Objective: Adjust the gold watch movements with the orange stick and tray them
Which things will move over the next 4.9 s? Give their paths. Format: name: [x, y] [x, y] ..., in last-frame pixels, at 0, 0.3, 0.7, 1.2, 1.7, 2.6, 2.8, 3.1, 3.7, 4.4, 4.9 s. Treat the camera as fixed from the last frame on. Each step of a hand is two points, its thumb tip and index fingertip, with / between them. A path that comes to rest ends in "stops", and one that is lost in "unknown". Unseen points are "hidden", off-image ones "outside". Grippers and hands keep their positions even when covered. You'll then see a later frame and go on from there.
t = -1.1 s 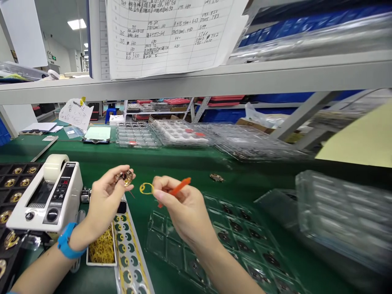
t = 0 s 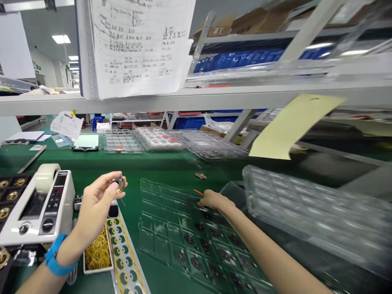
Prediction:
orange stick: [200, 194] [192, 187] [181, 178] [158, 187] [169, 184] [158, 187] [153, 191] [144, 193] [150, 202] [158, 209] [157, 210]
gold watch case with movement: [118, 183] [115, 184] [116, 183] [118, 181] [130, 190] [130, 190] [127, 189] [125, 187] [120, 187] [127, 194] [127, 194]
round metal watch back: hidden hidden hidden [127, 189] [139, 187] [130, 190] [126, 190] hidden hidden hidden hidden
left hand: [120, 180]/[123, 174] [120, 183]/[124, 176] [124, 186]/[124, 171] [129, 188]/[125, 198] [132, 192]/[134, 173] [132, 195]/[134, 178] [135, 192]/[133, 182] [131, 187]/[128, 180] [119, 188]/[124, 190] [135, 196]/[132, 188] [131, 197]/[132, 189]

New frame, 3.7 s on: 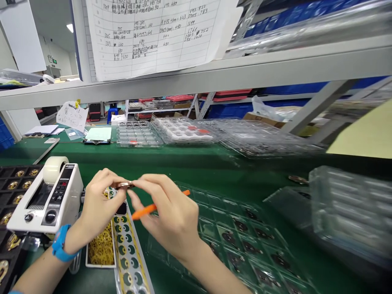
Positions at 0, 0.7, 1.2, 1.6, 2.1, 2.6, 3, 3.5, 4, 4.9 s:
orange stick: [156, 206] [165, 216] [165, 217] [185, 215] [167, 226] [168, 213] [156, 201] hidden hidden [159, 192]
gold watch case with movement: [123, 185] [130, 194] [130, 194] [125, 194] [124, 201] [126, 197] [128, 195] hidden hidden [132, 195]
left hand: [123, 186]/[128, 189] [138, 197]/[137, 188] [134, 198]/[137, 188] [132, 189]/[125, 190] [135, 203]/[125, 202] [139, 194]/[132, 200] [123, 188]/[133, 180] [21, 256]/[48, 257] [47, 241]/[48, 255] [128, 193]/[125, 211]
right hand: [137, 192]/[131, 193] [139, 195]/[135, 195] [137, 193]/[134, 193] [154, 186]/[154, 186] [138, 200]/[139, 213] [137, 190]/[153, 212] [128, 188]/[132, 204] unknown

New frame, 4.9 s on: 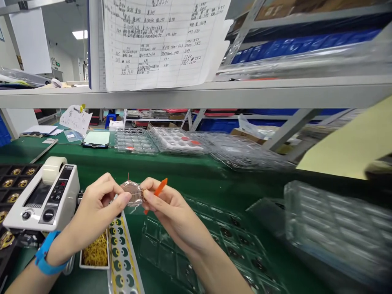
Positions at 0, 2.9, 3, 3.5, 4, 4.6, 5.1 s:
orange stick: [157, 193] [216, 236] [205, 215] [167, 195] [171, 219] [155, 221] [193, 211]
gold watch case with movement: [2, 216] [102, 184] [117, 180] [110, 173] [111, 174] [117, 179] [115, 181]
yellow plastic ring: hidden [104, 184] [117, 181] [111, 175] [112, 177] [118, 182] [116, 182]
left hand: [128, 193]/[124, 209] [105, 179]/[107, 166] [117, 177]/[118, 163] [111, 171]/[115, 157] [115, 171]/[116, 160] [120, 176]/[122, 164] [123, 181]/[122, 167]
right hand: [141, 188]/[141, 201] [190, 223]/[154, 218] [180, 205]/[156, 208] [151, 192]/[139, 193] [147, 204]/[134, 204] [141, 202]/[128, 200] [167, 193]/[160, 186]

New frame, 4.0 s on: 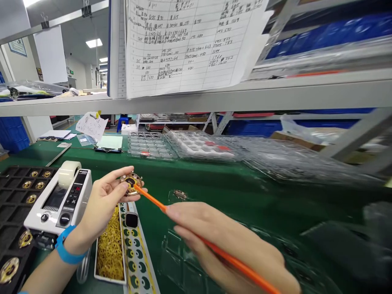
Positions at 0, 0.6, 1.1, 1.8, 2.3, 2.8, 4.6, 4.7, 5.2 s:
orange stick: [207, 243] [185, 241] [237, 236] [225, 238] [184, 225] [189, 217] [292, 249] [294, 245] [269, 240]
gold watch case with movement: [131, 184] [138, 190] [135, 191] [133, 201] [145, 205] [147, 197] [135, 190] stops
yellow plastic ring: [130, 185] [138, 191] [136, 192] [133, 201] [145, 205] [152, 208] hidden hidden hidden
left hand: [134, 180]/[135, 167] [141, 186]/[141, 172] [144, 191]/[141, 176] [146, 200]/[145, 195] [151, 213]/[161, 191] [149, 208]/[156, 185] [140, 186]/[138, 174] [142, 186]/[139, 174] [144, 188]/[141, 177]
right hand: [173, 221]/[159, 219] [166, 217]/[151, 214] [198, 210]/[192, 202] [199, 216]/[174, 207] [159, 202]/[154, 205] [161, 213]/[168, 226] [254, 242]/[256, 232] [257, 242]/[259, 233] [260, 247]/[265, 240]

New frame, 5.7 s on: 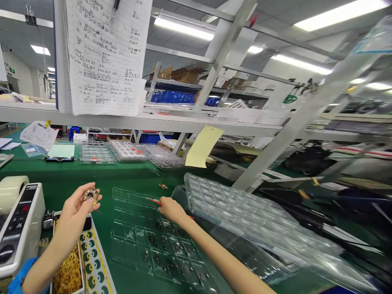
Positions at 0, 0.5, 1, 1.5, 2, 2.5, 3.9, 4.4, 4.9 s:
orange stick: [165, 206] [121, 198] [119, 194] [128, 187] [129, 189] [129, 192] [129, 211] [124, 206] [125, 207]
gold watch case with movement: [91, 196] [90, 189] [88, 187] [92, 192] [103, 192] [103, 196] [95, 200] stops
round metal watch back: hidden [97, 191] [101, 191] [109, 183] [105, 193] [103, 197] hidden hidden hidden
left hand: [97, 192]/[96, 183] [100, 193]/[101, 196] [98, 195]/[102, 200] [94, 195]/[93, 178] [103, 200]/[103, 178] [103, 205]/[108, 183] [101, 197]/[94, 200] [104, 202]/[104, 193] [101, 203]/[105, 194]
right hand: [150, 205]/[152, 201] [101, 195]/[104, 194] [100, 193]/[101, 202] [110, 183]/[109, 194] [108, 190]/[109, 198] [109, 192]/[109, 201] [107, 200]/[101, 202] stops

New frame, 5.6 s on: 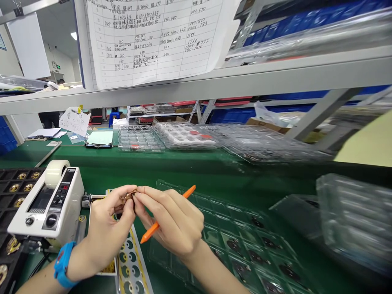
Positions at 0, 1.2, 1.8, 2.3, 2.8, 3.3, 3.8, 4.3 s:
orange stick: [167, 215] [169, 232] [162, 203] [170, 204] [178, 205] [174, 192] [162, 202] [164, 206]
gold watch case with movement: [128, 198] [125, 207] [125, 194] [135, 186] [143, 180] [142, 179] [129, 203] [134, 208]
round metal watch back: hidden hidden hidden hidden [142, 180] [141, 179] [129, 203] [134, 208]
left hand: [132, 199]/[140, 191] [136, 215]/[127, 210] [120, 191]/[132, 187] [56, 256]/[65, 261] [51, 253]/[51, 265] [52, 230]/[52, 248] [115, 212]/[107, 235] [129, 203]/[124, 222]
right hand: [137, 195]/[134, 197] [137, 208]/[154, 227] [129, 188]/[139, 209] unknown

